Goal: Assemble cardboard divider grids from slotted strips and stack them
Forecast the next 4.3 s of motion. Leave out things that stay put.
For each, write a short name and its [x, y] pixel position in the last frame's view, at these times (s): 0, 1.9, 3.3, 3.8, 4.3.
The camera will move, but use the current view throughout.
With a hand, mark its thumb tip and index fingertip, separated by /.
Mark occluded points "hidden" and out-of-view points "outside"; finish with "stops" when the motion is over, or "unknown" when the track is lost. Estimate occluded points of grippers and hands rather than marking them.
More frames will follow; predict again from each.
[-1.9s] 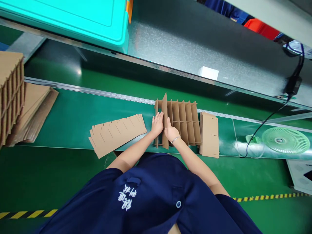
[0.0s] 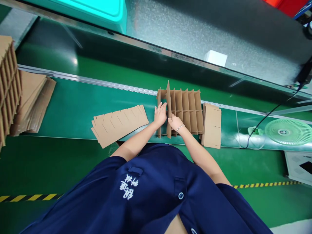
cardboard divider grid: [180, 113] [180, 113] [182, 115] [191, 111] [189, 114]
short three-slot cardboard strip: [169, 109] [167, 110] [168, 116] hidden hidden
left hand: [163, 112]/[167, 103] [163, 110]/[165, 111] [177, 105]/[176, 95] [179, 128]/[171, 118] unknown
right hand: [169, 118]/[169, 114] [169, 113]/[171, 113] [200, 120]/[200, 117] unknown

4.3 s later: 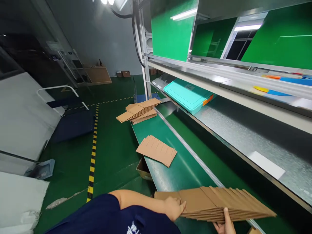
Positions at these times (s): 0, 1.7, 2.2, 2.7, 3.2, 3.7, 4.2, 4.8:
cardboard divider grid: [212, 203] hidden [146, 112] stops
long many-slot cardboard strip: hidden hidden hidden hidden [161, 143] [190, 166] [187, 167] [185, 167]
short three-slot cardboard strip: outside outside outside outside outside outside [207, 198] [203, 196]
right hand: [222, 203]/[221, 203] [157, 157]/[162, 148] [154, 158]/[160, 151] outside outside outside outside [209, 233]/[214, 229]

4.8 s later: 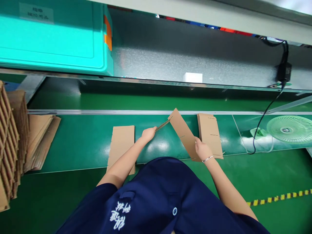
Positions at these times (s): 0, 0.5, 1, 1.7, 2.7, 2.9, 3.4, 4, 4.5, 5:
long many-slot cardboard strip: [157, 129] [159, 128] [160, 127] [159, 127] [154, 128] [155, 127] [150, 126] [150, 127] [159, 121] [155, 122]
short three-slot cardboard strip: [185, 135] [179, 135] [182, 134] [180, 135] [180, 135] [180, 135] [180, 135] [174, 124] [173, 135] [173, 135]
short three-slot cardboard strip: [211, 136] [211, 136] [211, 136] [211, 136] [179, 137] [181, 136] [189, 135] [175, 139] [161, 138] [196, 132]
left hand: [154, 131]/[156, 129] [165, 124]/[167, 115] [164, 124]/[168, 114] [163, 124]/[169, 118] [158, 124]/[158, 123] [159, 124]/[160, 120] [158, 123]/[161, 117] [130, 137]/[132, 137] [138, 128]/[139, 129] [137, 127]/[138, 127]
right hand: [196, 142]/[195, 137] [189, 146]/[187, 140] [192, 148]/[188, 140] [192, 139]/[194, 135] [193, 151]/[192, 140] [193, 150]/[192, 140] [200, 149]/[199, 140] [192, 156]/[189, 145] [179, 151]/[175, 141] [209, 146]/[210, 136]

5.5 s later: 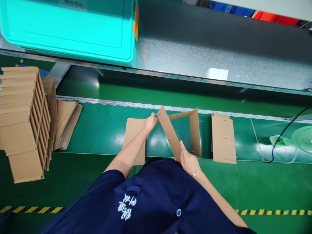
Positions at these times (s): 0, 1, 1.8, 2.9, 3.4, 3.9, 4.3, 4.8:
short three-slot cardboard strip: [195, 133] [195, 133] [195, 133] [203, 138] [190, 134] [187, 137] [194, 133] [186, 136]
short three-slot cardboard strip: [170, 133] [164, 133] [164, 137] [180, 143] [172, 138] [165, 133] [158, 131] [153, 134]
left hand: [156, 119]/[155, 115] [156, 120]/[155, 110] [155, 121]/[158, 115] [178, 154]/[180, 153] unknown
right hand: [182, 154]/[180, 141] [174, 157]/[173, 142] [175, 157]/[171, 143] [193, 152]/[190, 152] [181, 146]/[180, 147] [183, 148]/[180, 149] [186, 151]/[190, 140] [189, 153]/[194, 142]

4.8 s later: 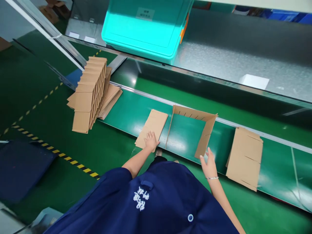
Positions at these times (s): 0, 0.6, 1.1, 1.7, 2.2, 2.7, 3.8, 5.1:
pile of long slotted cardboard strips: [152, 129] [149, 126] [145, 126] [144, 125] [145, 118] stops
long many-slot cardboard strip: [152, 129] [147, 120] [145, 124] [142, 114] [188, 106] [192, 125] [186, 125] [188, 127]
left hand: [159, 142]/[153, 132] [138, 129]/[143, 126] [147, 139]/[148, 137] [140, 128]/[140, 125] [144, 108]/[147, 106] [171, 138]/[172, 137] [167, 129]/[167, 123] [182, 124]/[184, 124]
right hand: [201, 156]/[208, 148] [171, 145]/[169, 136] [152, 135]/[152, 122] [147, 123]/[147, 121] [216, 124]/[215, 122] [216, 133]/[213, 130] [205, 130]/[203, 128] [208, 152]/[209, 149]

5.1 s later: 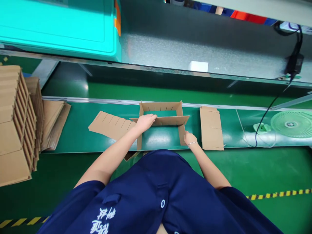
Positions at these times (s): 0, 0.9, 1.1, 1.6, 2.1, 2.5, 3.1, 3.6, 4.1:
long many-slot cardboard strip: [161, 107] [153, 107] stops
long many-slot cardboard strip: [160, 121] [160, 122] [161, 122] [157, 121] [154, 121] [156, 122] [159, 119] [158, 120] [156, 122]
left hand: [154, 120]/[155, 120] [152, 121]/[155, 119] [153, 121]/[155, 119] [158, 124]/[161, 118] [180, 135]/[185, 133] [176, 135]/[183, 129] [137, 134]/[135, 127] [137, 134]/[134, 126] [178, 135]/[186, 132]
right hand: [184, 136]/[185, 133] [187, 136]/[187, 134] [187, 136]/[187, 134] [179, 116]/[177, 116] [177, 115]/[176, 114] [178, 118]/[176, 116] [154, 120]/[154, 119] [154, 122]/[151, 118] [174, 116]/[175, 118]

